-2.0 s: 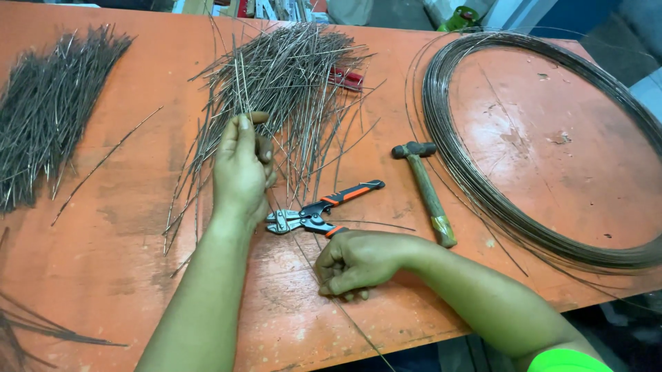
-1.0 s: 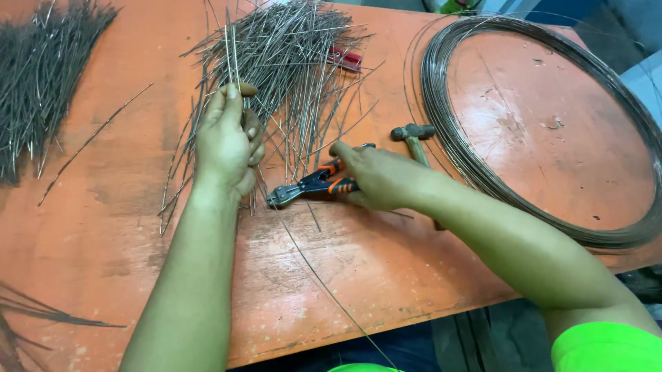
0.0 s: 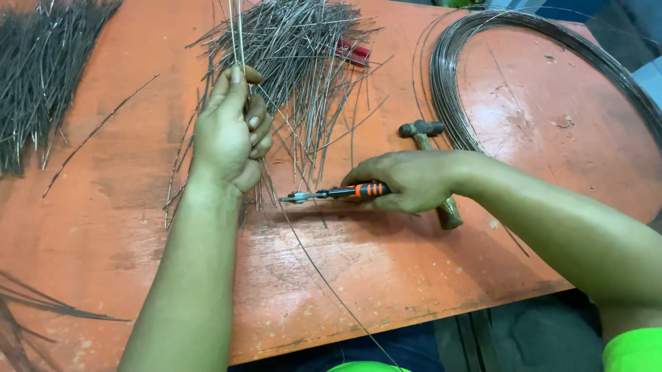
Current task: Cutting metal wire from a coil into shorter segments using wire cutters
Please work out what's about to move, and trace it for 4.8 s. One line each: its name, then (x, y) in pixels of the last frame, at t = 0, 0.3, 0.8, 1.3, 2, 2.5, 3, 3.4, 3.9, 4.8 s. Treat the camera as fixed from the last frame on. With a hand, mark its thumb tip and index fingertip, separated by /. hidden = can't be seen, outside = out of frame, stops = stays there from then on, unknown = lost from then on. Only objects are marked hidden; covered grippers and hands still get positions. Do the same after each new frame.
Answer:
orange and black wire cutters: (339, 192) (337, 193) (329, 195) (330, 194) (362, 100) (358, 103) (357, 103) (348, 160) (337, 188) (358, 94)
short straight wire piece: (240, 83) (239, 84) (243, 85) (237, 102) (311, 152) (317, 156) (308, 151) (247, 105) (236, 98) (310, 151)
long wire strand from the coil: (313, 266) (316, 265) (312, 263) (316, 270) (351, 253) (343, 250) (329, 252) (315, 251) (320, 261) (355, 250)
left hand: (239, 69)/(256, 82) (237, 67)/(253, 79) (243, 70)/(258, 82) (230, 76)/(251, 74) (311, 126)/(328, 128) (316, 127)/(333, 131) (308, 123)/(322, 131) (243, 87)/(260, 92) (232, 79)/(250, 85) (311, 121)/(329, 126)
right hand: (367, 205)/(345, 191) (368, 205)/(341, 192) (354, 210)/(336, 193) (367, 206)/(344, 196) (378, 137)/(370, 123) (368, 139)/(364, 130) (360, 139)/(372, 139) (367, 176)/(354, 167) (356, 202)/(343, 193) (366, 130)/(365, 124)

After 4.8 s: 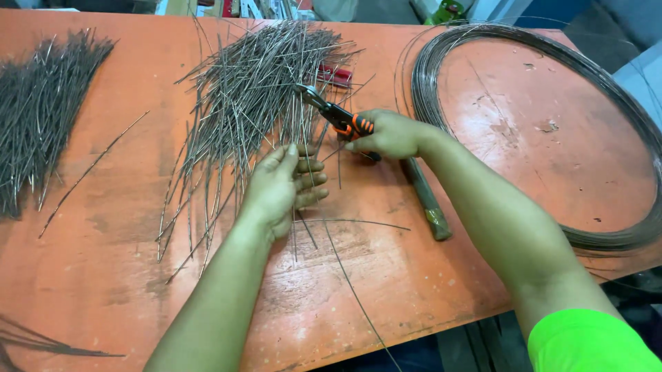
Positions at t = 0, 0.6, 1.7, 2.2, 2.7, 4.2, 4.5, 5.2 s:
orange and black wire cutters: (338, 117) (333, 122) (322, 211) (317, 208) (342, 121) (326, 207) (318, 213) (328, 138)
short straight wire piece: (294, 176) (290, 173) (218, 132) (214, 131) (288, 172) (217, 127) (216, 127) (250, 153)
long wire strand from the coil: (343, 271) (315, 271) (302, 284) (306, 283) (335, 271) (295, 284) (296, 284) (323, 280)
left hand: (292, 148)/(311, 151) (286, 147)/(302, 154) (213, 114)/(230, 119) (208, 113)/(228, 110) (288, 146)/(305, 149) (212, 112)/(232, 116) (212, 110)/(230, 114) (246, 129)/(263, 126)
right hand: (348, 151)/(348, 145) (340, 155)/(339, 146) (340, 223)/(327, 215) (338, 228)/(326, 214) (352, 151)/(351, 147) (340, 221)/(332, 212) (333, 228)/(323, 219) (342, 166)/(338, 156)

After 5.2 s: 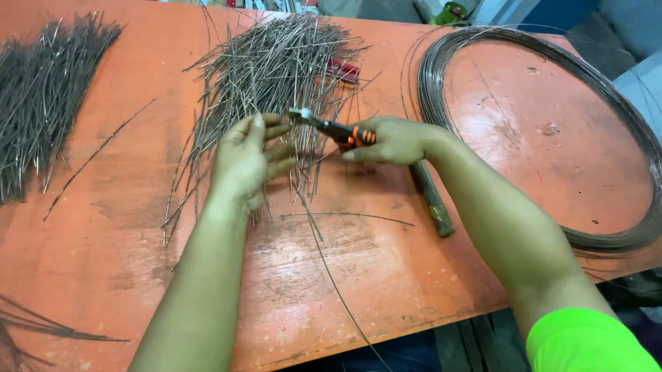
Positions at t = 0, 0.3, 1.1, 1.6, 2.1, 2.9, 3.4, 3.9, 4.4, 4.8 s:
orange and black wire cutters: (337, 131) (345, 112) (345, 120) (333, 194) (318, 204) (344, 112) (339, 114) (344, 130) (321, 194) (317, 189)
short straight wire piece: (260, 143) (291, 163) (288, 161) (226, 111) (225, 112) (298, 162) (297, 163) (259, 146) (208, 121) (211, 120)
long wire strand from the coil: (328, 271) (337, 265) (300, 265) (297, 272) (298, 274) (371, 258) (349, 264) (340, 263) (337, 266) (333, 263)
left hand: (257, 118)/(274, 116) (294, 137)/(311, 140) (292, 139)/(307, 144) (222, 96)/(241, 98) (219, 94)/(239, 97) (299, 136)/(314, 138) (296, 137)/(313, 144) (254, 123)/(268, 127) (201, 96)/(215, 101) (204, 95)/(218, 101)
right hand: (350, 159)/(346, 150) (353, 140)/(357, 137) (351, 152)/(355, 150) (349, 206)/(335, 197) (333, 220)/(321, 210) (352, 142)/(355, 139) (351, 145)/(354, 144) (354, 159)/(362, 160) (338, 208)/(324, 199) (335, 206)/(325, 200)

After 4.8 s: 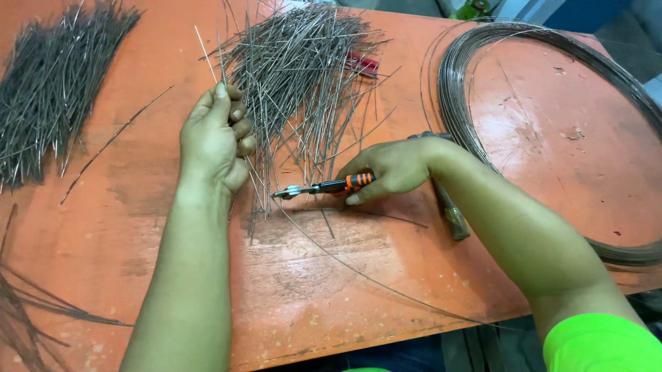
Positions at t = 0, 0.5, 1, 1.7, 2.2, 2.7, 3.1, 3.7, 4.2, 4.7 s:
orange and black wire cutters: (331, 187) (333, 190) (330, 190) (372, 110) (364, 119) (366, 116) (363, 161) (342, 188) (352, 149) (357, 112)
short straight wire piece: (227, 112) (214, 104) (227, 107) (321, 159) (338, 172) (325, 166) (260, 129) (244, 115) (244, 122) (331, 166)
long wire strand from the coil: (343, 263) (354, 263) (349, 264) (416, 230) (406, 251) (379, 266) (378, 264) (370, 263) (409, 255) (420, 247)
left hand: (221, 86)/(235, 93) (207, 81)/(223, 88) (221, 84)/(236, 89) (320, 142)/(337, 141) (335, 152)/(351, 159) (321, 141)/(336, 149) (254, 105)/(271, 108) (235, 94)/(253, 95) (233, 103)/(252, 97) (328, 144)/(345, 147)
right hand: (348, 205)/(338, 199) (350, 207)/(342, 199) (348, 209)/(336, 201) (385, 140)/(384, 139) (380, 148)/(376, 143) (371, 154)/(373, 149) (377, 183)/(372, 176) (363, 204)/(347, 194) (365, 170)/(356, 155) (367, 132)/(369, 133)

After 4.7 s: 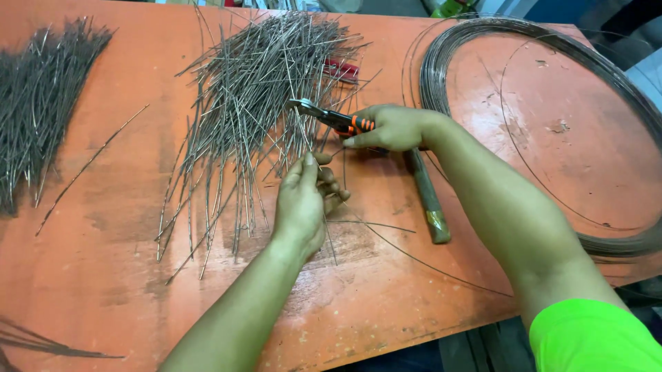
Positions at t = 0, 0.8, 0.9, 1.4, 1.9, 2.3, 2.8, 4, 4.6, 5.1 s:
orange and black wire cutters: (337, 121) (338, 146) (340, 165) (321, 199) (322, 192) (339, 122) (339, 125) (338, 199) (328, 198) (330, 195)
short straight wire piece: (313, 178) (255, 148) (229, 141) (215, 132) (206, 128) (302, 170) (313, 179) (216, 137) (213, 135) (200, 131)
long wire strand from the coil: (409, 255) (372, 270) (366, 269) (362, 270) (380, 272) (414, 241) (402, 258) (377, 259) (378, 267) hidden
left hand: (309, 157)/(327, 158) (246, 131)/(262, 133) (219, 122)/(238, 123) (203, 113)/(222, 113) (191, 111)/(212, 104) (299, 151)/(315, 150) (304, 157)/(322, 162) (199, 119)/(220, 119) (200, 116)/(219, 117) (189, 114)/(210, 118)
right hand: (348, 141)/(351, 141) (354, 171)/(364, 170) (358, 185)/(359, 178) (345, 209)/(336, 202) (347, 204)/(334, 193) (351, 148)/(347, 137) (353, 152)/(349, 147) (357, 208)/(342, 195) (351, 210)/(338, 199) (348, 215)/(356, 199)

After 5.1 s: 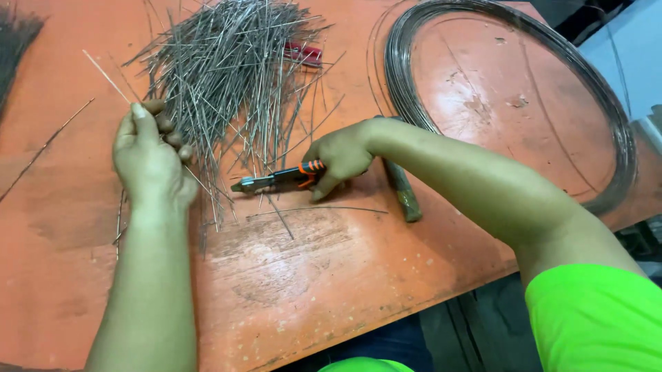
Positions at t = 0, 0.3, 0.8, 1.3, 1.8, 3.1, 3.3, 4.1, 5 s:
orange and black wire cutters: (287, 179) (291, 200) (305, 217) (315, 224) stops
short straight wire piece: (149, 124) (181, 126) (183, 131) (241, 139) (272, 154) (361, 179) (357, 182) (311, 160) (287, 178)
long wire strand from the coil: hidden hidden hidden (378, 108) (380, 146) (353, 253) (355, 246) (318, 258) (337, 257)
left hand: (134, 106)/(158, 109) (174, 111)/(192, 106) (178, 116)/(192, 108) (239, 125)/(257, 128) (275, 147)/(288, 149) (347, 222)/(342, 221) (349, 223)/(344, 222) (313, 167)/(321, 174) (273, 182)/(272, 196)
right hand: (316, 201)/(323, 185) (311, 223)/(311, 192) (313, 245)/(303, 193) (362, 135)/(374, 110) (374, 143)/(376, 141) (343, 106)/(333, 107) (329, 113)/(325, 114) (320, 148)/(312, 162) (316, 164)/(310, 162)

